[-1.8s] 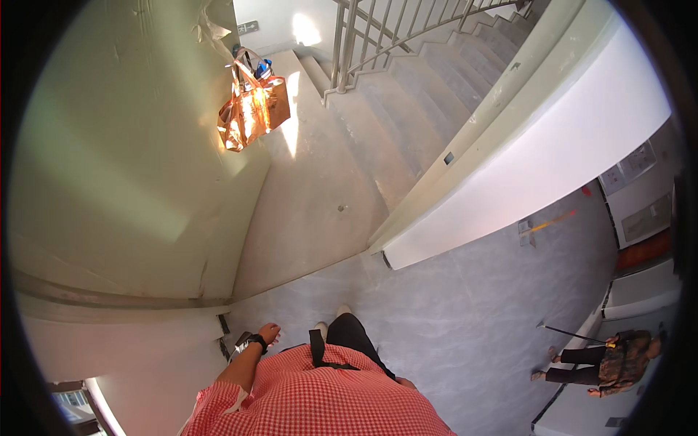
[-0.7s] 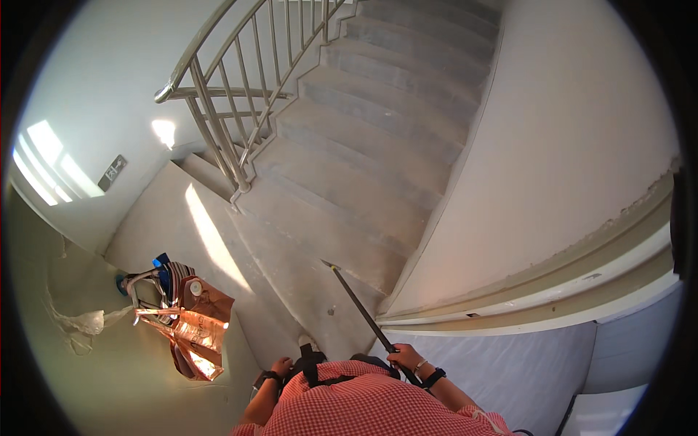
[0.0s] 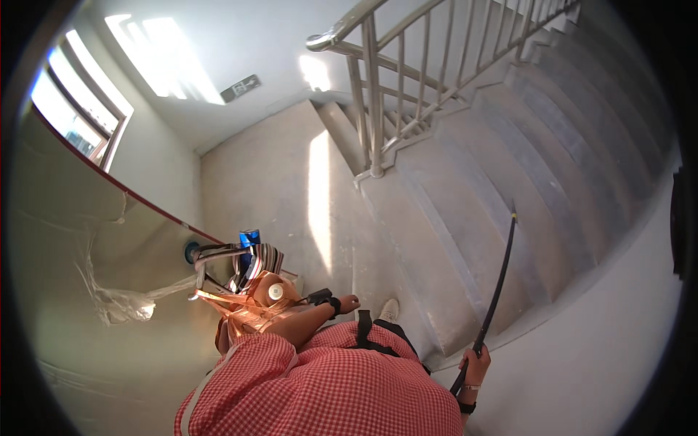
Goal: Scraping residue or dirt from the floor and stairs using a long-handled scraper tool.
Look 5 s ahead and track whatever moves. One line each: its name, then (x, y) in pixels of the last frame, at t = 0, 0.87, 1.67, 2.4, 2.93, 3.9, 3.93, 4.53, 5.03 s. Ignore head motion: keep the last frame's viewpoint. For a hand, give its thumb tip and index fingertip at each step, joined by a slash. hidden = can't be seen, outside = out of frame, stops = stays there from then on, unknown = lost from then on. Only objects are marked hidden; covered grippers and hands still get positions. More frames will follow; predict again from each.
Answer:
black long-handled scraper with yellow end: (491, 311) (480, 266) (488, 228) (450, 246) (430, 280) (434, 296) (433, 301) (454, 311) (450, 294)
left hand: (359, 305)/(356, 304) (370, 247)/(369, 248) (377, 221)/(375, 224) (370, 217)/(369, 220) (424, 219)/(433, 213) (416, 235)/(422, 237) (398, 231)/(404, 234) (397, 259)/(398, 260) (386, 225)/(384, 227)
right hand: (467, 350)/(471, 342) (458, 301)/(460, 297) (482, 238)/(474, 238) (405, 282)/(402, 282) (402, 292)/(394, 295) (413, 320)/(406, 320) (416, 318)/(408, 318) (423, 342)/(417, 341) (419, 327)/(414, 326)

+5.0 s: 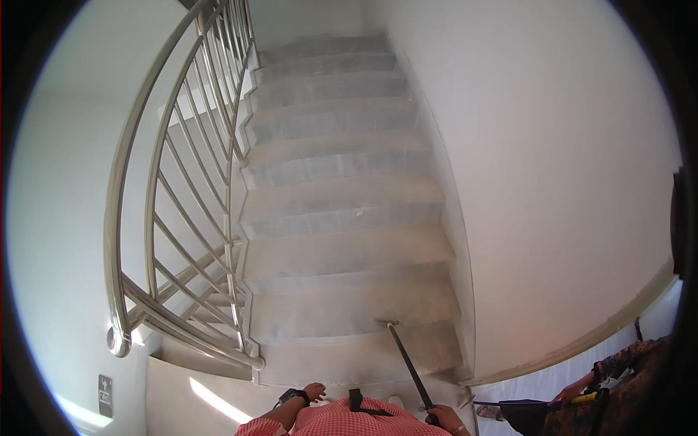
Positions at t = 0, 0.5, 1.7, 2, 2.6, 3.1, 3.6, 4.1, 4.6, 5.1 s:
black long-handled scraper with yellow end: (416, 377) (390, 390) (430, 252) (431, 189) (400, 156) (384, 128) (387, 121) (390, 120) (390, 141) (395, 149)
left hand: (325, 388)/(325, 388) (280, 394)/(281, 393) (313, 353)/(314, 355) (289, 364)/(290, 370) (283, 343)/(284, 346) (277, 278)/(278, 284) (284, 266)/(286, 273) (291, 275)/(293, 277) (288, 278)/(287, 278) (287, 236)/(291, 239)
right hand: (430, 412)/(427, 413) (387, 419)/(386, 419) (427, 304)/(428, 295) (435, 225)/(433, 218) (401, 178)/(401, 176) (383, 140)/(384, 143) (386, 132)/(387, 135) (398, 140)/(397, 143) (399, 162)/(399, 165) (392, 162)/(392, 168)

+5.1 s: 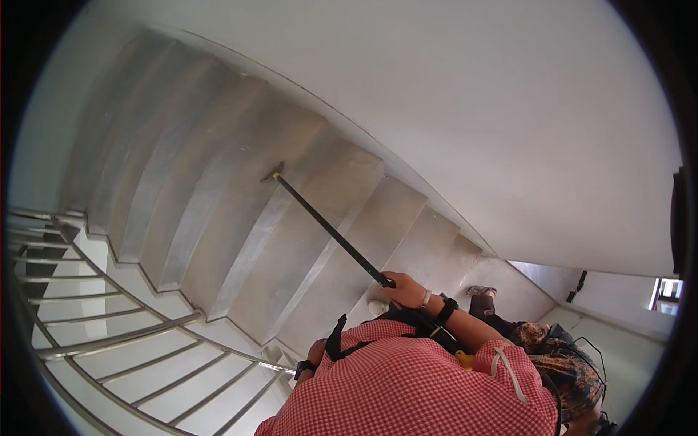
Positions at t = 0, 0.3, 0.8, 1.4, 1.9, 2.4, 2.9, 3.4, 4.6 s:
black long-handled scraper with yellow end: (358, 256) (384, 271) (416, 272) (410, 258) (392, 249) (377, 244) (397, 203) (410, 214) (416, 217)
left hand: (328, 348)/(329, 344) (329, 322)/(330, 320) (316, 326)/(317, 327) (342, 323)/(345, 323) (367, 346)/(370, 344) (397, 349)/(401, 345) (426, 333)/(429, 329) (393, 329)/(396, 326) (405, 308)/(402, 310)
right hand: (385, 294)/(380, 287) (422, 325)/(417, 310) (444, 328)/(440, 319) (456, 282)/(454, 282) (439, 229)/(445, 226) (388, 202)/(395, 200) (411, 185)/(417, 181) (423, 203)/(427, 202) (443, 201)/(444, 200)

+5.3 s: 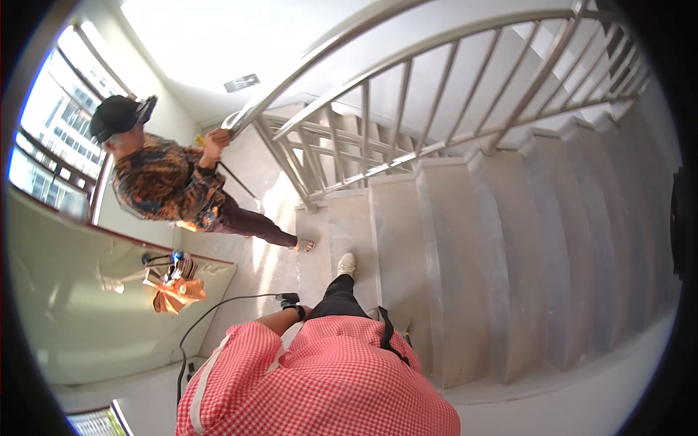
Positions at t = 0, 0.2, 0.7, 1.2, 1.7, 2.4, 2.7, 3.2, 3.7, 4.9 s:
black long-handled scraper with yellow end: (408, 337) (408, 332) (407, 319) (417, 297) (440, 302) (403, 294) (348, 291) (276, 296) (228, 308) (192, 342)
left hand: (317, 324)/(313, 319) (321, 317)/(316, 313) (313, 327)/(312, 322) (310, 330)/(308, 324) (315, 347)/(313, 344) (302, 350)/(302, 352) (293, 336)/(294, 336) (258, 348)/(258, 344) (230, 312)/(218, 303) (194, 335)/(193, 338)
right hand: (419, 401)/(417, 394) (423, 396)/(422, 389) (435, 382)/(433, 376) (442, 321)/(439, 323) (446, 306)/(444, 310) (414, 301)/(413, 301) (365, 299)/(368, 300) (278, 300)/(283, 299) (233, 305)/(240, 308) (283, 243)/(286, 245)

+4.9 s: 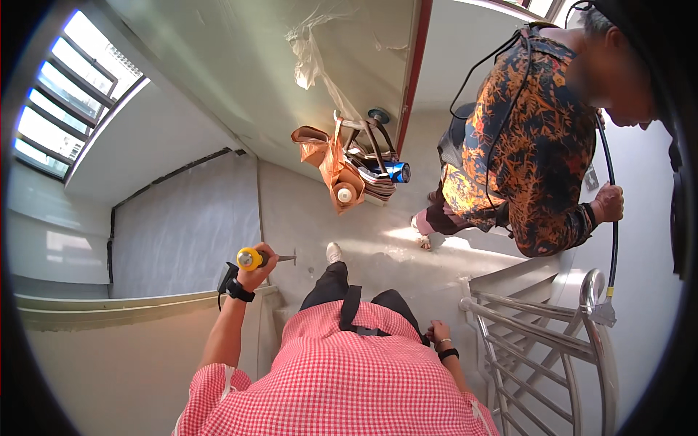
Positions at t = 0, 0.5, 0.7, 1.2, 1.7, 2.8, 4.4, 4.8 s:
black long-handled scraper with yellow end: (265, 258) (273, 220) (280, 215) (298, 206) (305, 195) (309, 205) (322, 206) (325, 217)
shiny orange tote bag: (332, 169) (332, 169) (332, 169) (332, 169) (332, 169) (322, 185) (333, 179) (333, 179)
left hand: (277, 258)/(272, 259) (281, 224)/(277, 221) (283, 221)/(282, 217) (304, 212)/(304, 204) (314, 201)/(310, 178) (319, 203)/(317, 191) (331, 218)/(330, 214) (331, 226)/(331, 222)
right hand: (432, 322)/(429, 322) (382, 212)/(380, 209) (374, 192)/(377, 184) (351, 178)/(354, 163) (326, 179)/(328, 167) (342, 206)/(345, 188) (405, 268)/(403, 266) (379, 316)/(378, 315)

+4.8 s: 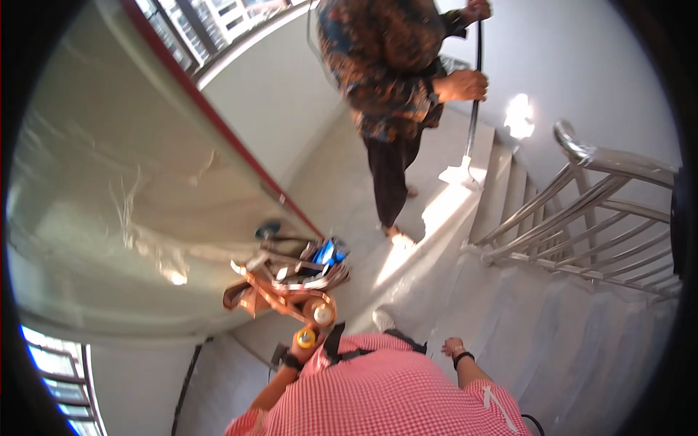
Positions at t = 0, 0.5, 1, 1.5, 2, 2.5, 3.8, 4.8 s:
black long-handled scraper with yellow end: (308, 337) (277, 361) (269, 374) (275, 377) (275, 379) (273, 382) (295, 346) (296, 340)
shiny orange tote bag: (278, 302) (278, 302) (278, 302) (272, 304) (263, 306) (253, 310) (329, 317) (409, 272)
left hand: (321, 338)/(317, 335) (289, 360)/(286, 361) (280, 374)/(277, 372) (286, 376)/(282, 374) (286, 378)/(281, 376) (283, 380)/(279, 377) (303, 347)/(303, 337) (306, 346)/(303, 343)
right hand: (439, 338)/(437, 338) (380, 327)/(378, 322) (303, 275)/(302, 261) (265, 288)/(264, 278) (246, 279)/(243, 277) (222, 283)/(218, 277) (344, 314)/(343, 297) (403, 325)/(413, 319)

